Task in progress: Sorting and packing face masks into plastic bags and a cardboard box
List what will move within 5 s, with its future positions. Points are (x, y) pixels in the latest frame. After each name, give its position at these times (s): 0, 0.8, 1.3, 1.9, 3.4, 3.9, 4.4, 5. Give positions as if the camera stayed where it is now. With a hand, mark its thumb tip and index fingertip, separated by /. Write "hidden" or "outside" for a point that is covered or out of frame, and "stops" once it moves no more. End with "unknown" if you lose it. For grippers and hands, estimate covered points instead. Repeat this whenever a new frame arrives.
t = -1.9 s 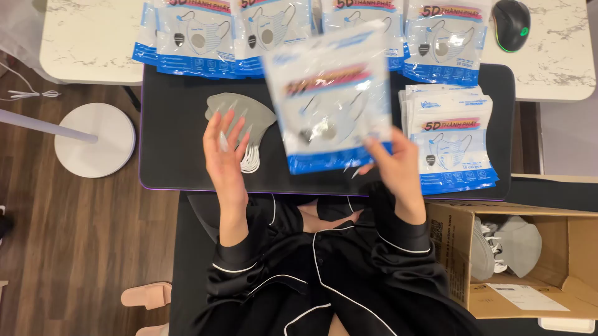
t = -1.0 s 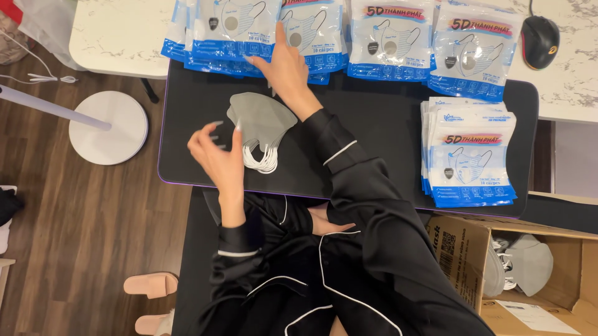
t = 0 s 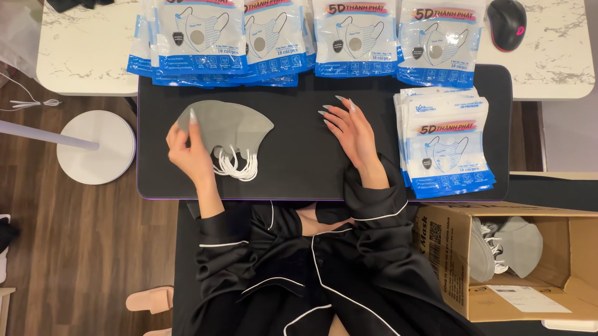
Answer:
stack of gray face masks: (217, 124) (326, 115) stops
gray face mask: hidden (241, 128) (241, 128) (232, 126) (316, 114) hidden hidden hidden
left hand: (195, 119)/(200, 123) (309, 117)/(297, 95) (242, 116)/(227, 109) (218, 123)/(205, 131) (308, 119)/(300, 101) (317, 118)/(313, 102) (334, 152)/(286, 122) (222, 121)/(200, 137)
right hand: (351, 107)/(342, 98) (363, 105)/(340, 103) (343, 109)/(342, 108) (343, 111)/(340, 109) (341, 117)/(341, 108) (344, 113)/(338, 108) stops

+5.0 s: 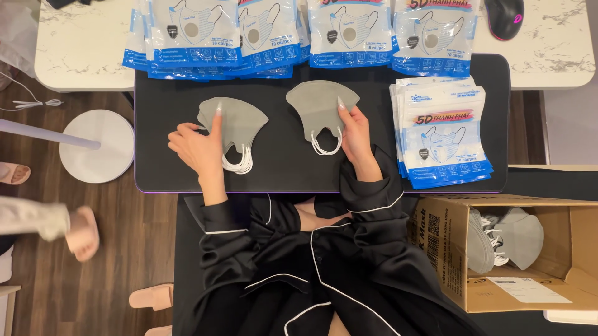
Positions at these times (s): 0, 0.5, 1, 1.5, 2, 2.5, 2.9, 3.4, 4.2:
gray face mask: (234, 120) (211, 121) (256, 115) (321, 106) hidden hidden hidden hidden hidden
gray face mask: hidden hidden hidden (238, 118) (238, 118) (238, 118) (236, 117) (218, 114) (321, 104)
left hand: (219, 114)/(197, 131) (200, 124)/(199, 141) (245, 120)/(204, 96) (309, 112)/(287, 89) (312, 110)/(284, 86) (229, 109)/(206, 107) (227, 122)/(212, 130) (211, 122)/(203, 111) (312, 110)/(304, 105)

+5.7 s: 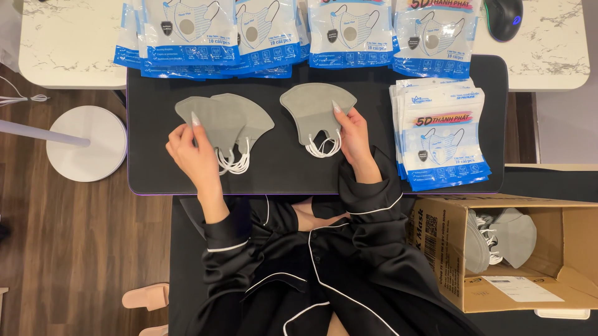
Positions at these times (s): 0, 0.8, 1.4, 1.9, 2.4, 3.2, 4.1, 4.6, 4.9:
gray face mask: (212, 119) (315, 107) hidden hidden hidden hidden hidden hidden hidden
gray face mask: hidden (236, 118) (236, 118) (239, 118) (225, 118) (299, 109) hidden hidden hidden
left hand: (198, 124)/(202, 130) (307, 113)/(284, 91) (309, 112)/(285, 90) (224, 117)/(196, 121) (210, 119)/(208, 130) (285, 122)/(255, 94) (287, 111)/(250, 92) (232, 120)/(211, 128) (211, 122)/(214, 134)

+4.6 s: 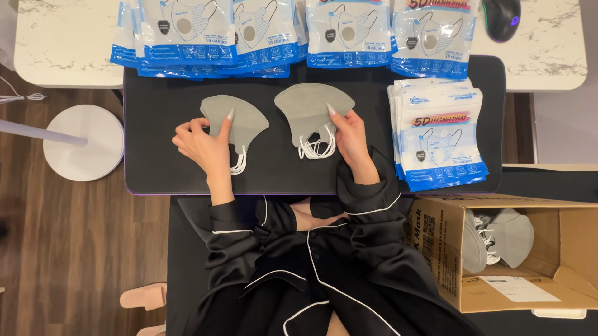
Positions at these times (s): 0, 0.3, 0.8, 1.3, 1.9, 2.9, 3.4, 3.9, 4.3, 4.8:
gray face mask: (235, 119) (225, 118) (215, 120) (284, 114) hidden hidden hidden hidden hidden hidden
gray face mask: hidden hidden hidden (229, 120) (229, 120) (229, 118) (198, 110) (306, 106) hidden hidden
left hand: (231, 120)/(209, 128) (210, 121)/(212, 134) (196, 120)/(196, 120) (269, 111)/(238, 85) (292, 111)/(278, 93) (219, 118)/(207, 121) (182, 117)/(162, 104) (300, 112)/(290, 97) (302, 108)/(271, 89) (308, 108)/(271, 87)
right hand: (331, 108)/(330, 101) (332, 107)/(330, 100) (332, 108)/(330, 101) (332, 109)/(330, 102) (357, 102)/(334, 99) (330, 109)/(330, 101) stops

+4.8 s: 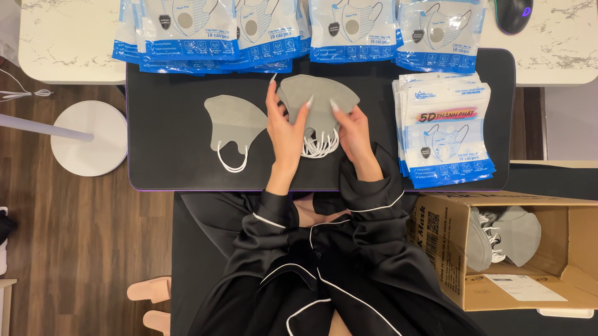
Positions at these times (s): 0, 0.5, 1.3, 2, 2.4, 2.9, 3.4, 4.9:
stack of gray face masks: (318, 103) (316, 103) (317, 104) (325, 110) (321, 109) (325, 113) (323, 114) (361, 119)
gray face mask: (235, 119) (238, 119) (306, 102) hidden hidden hidden hidden hidden
bunch of gray face masks: (519, 235) (519, 235) (519, 235) (519, 235) (518, 236) (518, 236) (513, 233) (229, 195)
left hand: (310, 102)/(272, 81) (238, 118)/(211, 117) (302, 102)/(289, 92) (316, 106)/(313, 103) (311, 106)/(310, 108) (316, 108)/(315, 109) (316, 109)/(315, 108) (353, 114)/(346, 105)
right hand: (335, 105)/(335, 93) (334, 105)/(335, 93) (338, 106)/(338, 94) (349, 131)/(359, 115) (498, 222)/(506, 214) (520, 243)/(546, 242) (504, 242)/(529, 245) (259, 185)/(251, 171)

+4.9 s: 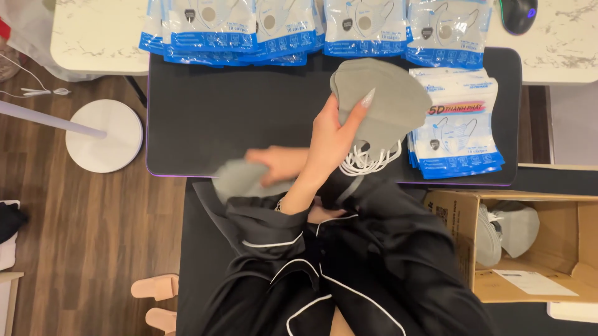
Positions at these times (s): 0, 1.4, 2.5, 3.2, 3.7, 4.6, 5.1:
stack of gray face masks: (377, 103) (345, 110) (344, 111) (348, 115) (347, 118) (327, 134) (331, 144)
bunch of gray face masks: (245, 181) (225, 118) stops
left hand: (370, 97)/(362, 91) (275, 97)/(250, 88) (271, 99)/(246, 78) (315, 105)/(303, 95) (318, 118)/(294, 86) (297, 108)/(309, 93) (327, 107)/(347, 95)
right hand: (272, 174)/(265, 161) (355, 114)/(356, 105) (350, 115)/(352, 105) (384, 113)/(362, 102) (361, 122)/(361, 107) (362, 116)/(353, 110) (339, 136)/(339, 130)

